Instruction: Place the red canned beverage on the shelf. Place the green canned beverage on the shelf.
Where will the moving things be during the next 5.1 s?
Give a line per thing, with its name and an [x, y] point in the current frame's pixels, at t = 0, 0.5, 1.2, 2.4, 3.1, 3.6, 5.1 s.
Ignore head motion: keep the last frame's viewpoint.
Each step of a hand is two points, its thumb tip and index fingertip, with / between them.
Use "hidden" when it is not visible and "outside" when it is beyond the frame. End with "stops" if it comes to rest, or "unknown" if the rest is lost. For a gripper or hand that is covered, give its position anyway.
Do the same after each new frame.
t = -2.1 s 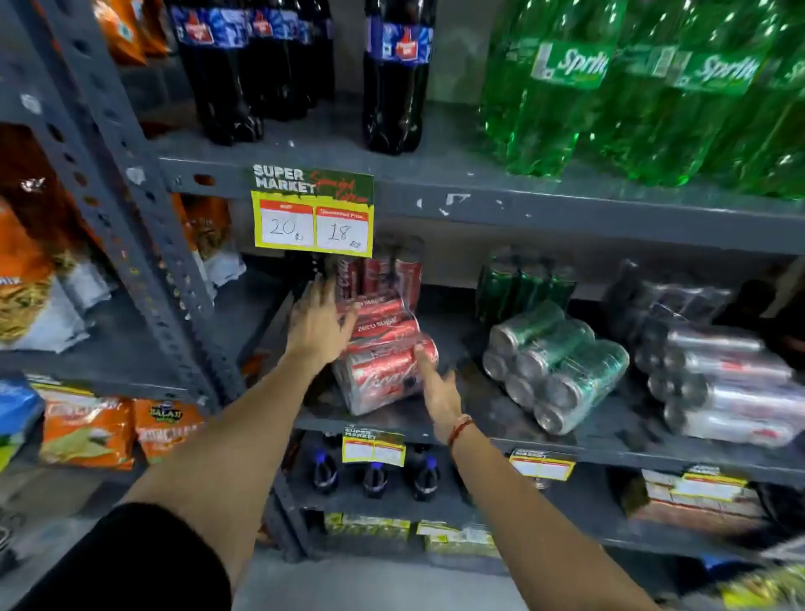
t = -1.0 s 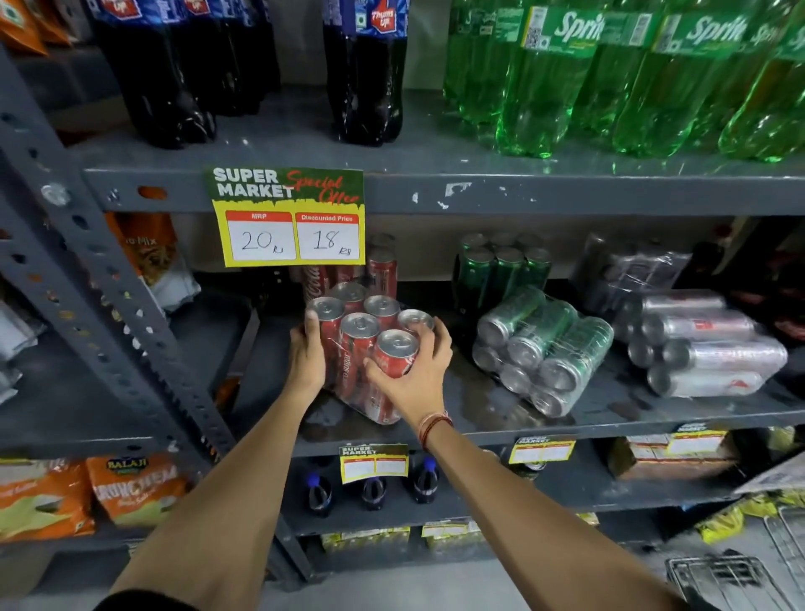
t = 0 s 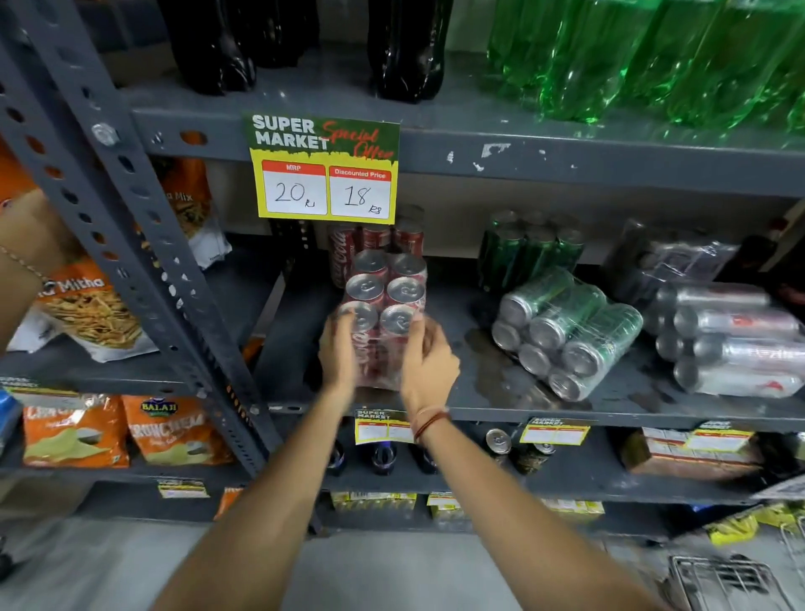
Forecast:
six-pack of red Coca-Cola cans: [381, 317] [370, 315] [373, 313] [516, 330] stops
six-pack of green cans: [566, 334] [566, 334] [566, 334] [569, 314] [554, 322] [563, 319] [554, 317]
left hand: [354, 308]/[365, 310] [365, 313]/[316, 322] [326, 295]/[321, 297] [550, 260]/[502, 271] [506, 294]/[482, 295] [559, 315]/[524, 314] [640, 280]/[607, 255]
right hand: [419, 314]/[411, 322] [401, 275]/[419, 277] [432, 295]/[452, 297] [594, 303]/[623, 294] [600, 334]/[618, 298] [624, 310]/[597, 315] [800, 323]/[800, 323]

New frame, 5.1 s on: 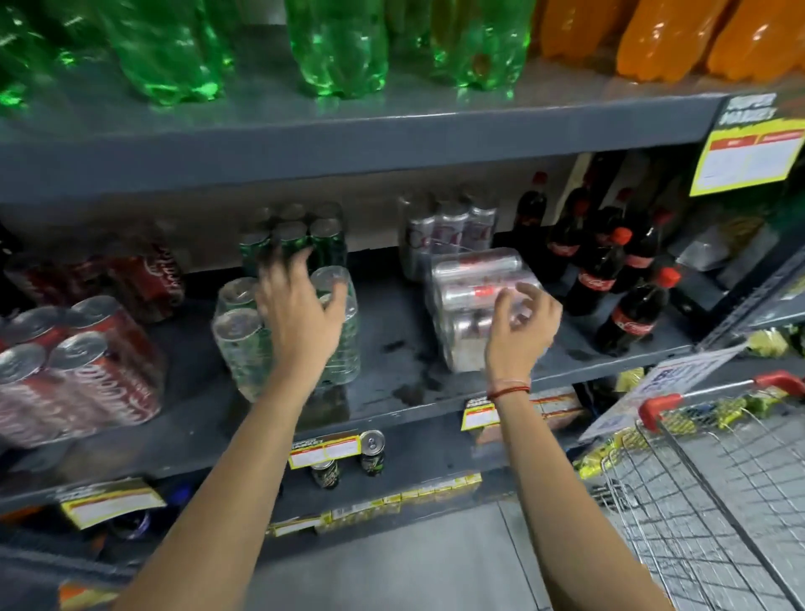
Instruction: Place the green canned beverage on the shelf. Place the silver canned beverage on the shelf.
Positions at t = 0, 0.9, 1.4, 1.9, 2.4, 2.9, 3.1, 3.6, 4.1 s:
six-pack of silver Diet Coke cans: [484, 309] [490, 313] [479, 296] [480, 293] [480, 293] [479, 296] [479, 296] [479, 305] [491, 326]
left hand: [334, 276]/[304, 253] [526, 250]/[495, 250] [462, 241]/[465, 258] [483, 302]/[449, 291] [437, 265]/[453, 278] [484, 345]/[428, 309] [468, 345]/[425, 304] [461, 366]/[425, 323] [470, 388]/[430, 344]
right hand: [505, 290]/[513, 288] [533, 308]/[549, 328] [457, 315]/[504, 291] [521, 283]/[522, 276] [479, 318]/[492, 304] [542, 276]/[519, 282] [522, 301]/[526, 297] [510, 360]/[526, 317] [521, 380]/[535, 339]

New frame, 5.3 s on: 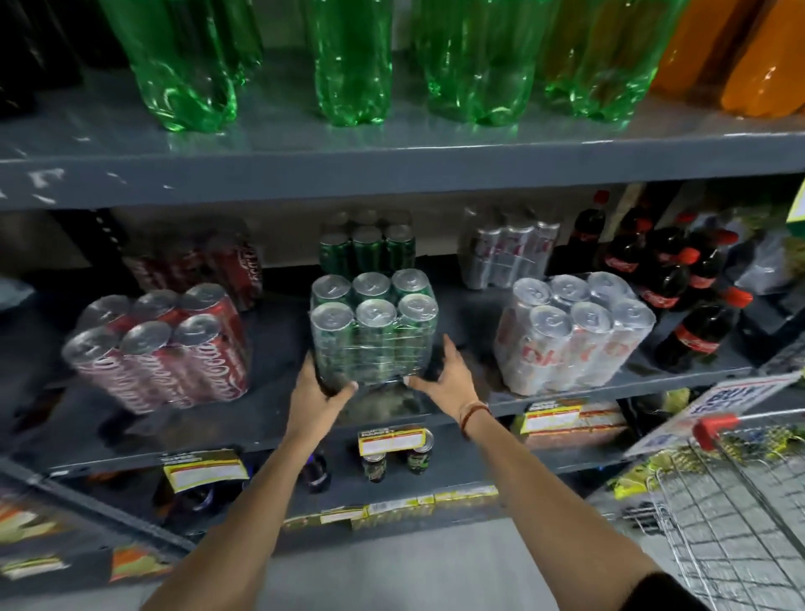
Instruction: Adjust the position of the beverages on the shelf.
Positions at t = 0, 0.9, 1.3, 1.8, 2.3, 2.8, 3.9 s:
six-pack of red Coca-Cola cans: [161, 350] [161, 350] [161, 350] [161, 350] [219, 341] [215, 362] [211, 367]
six-pack of green cans: [374, 329] [385, 356] stops
left hand: [359, 383]/[316, 347] [352, 420]/[317, 373] [353, 420]/[318, 372] [135, 410]/[113, 397] [154, 419]/[125, 380] [137, 451]/[103, 400] [124, 453]/[85, 410]
right hand: [402, 380]/[441, 336] [409, 412]/[441, 370] [409, 413]/[442, 376] [280, 423]/[294, 408] [208, 411]/[234, 364] [210, 435]/[231, 385] [196, 439]/[243, 393]

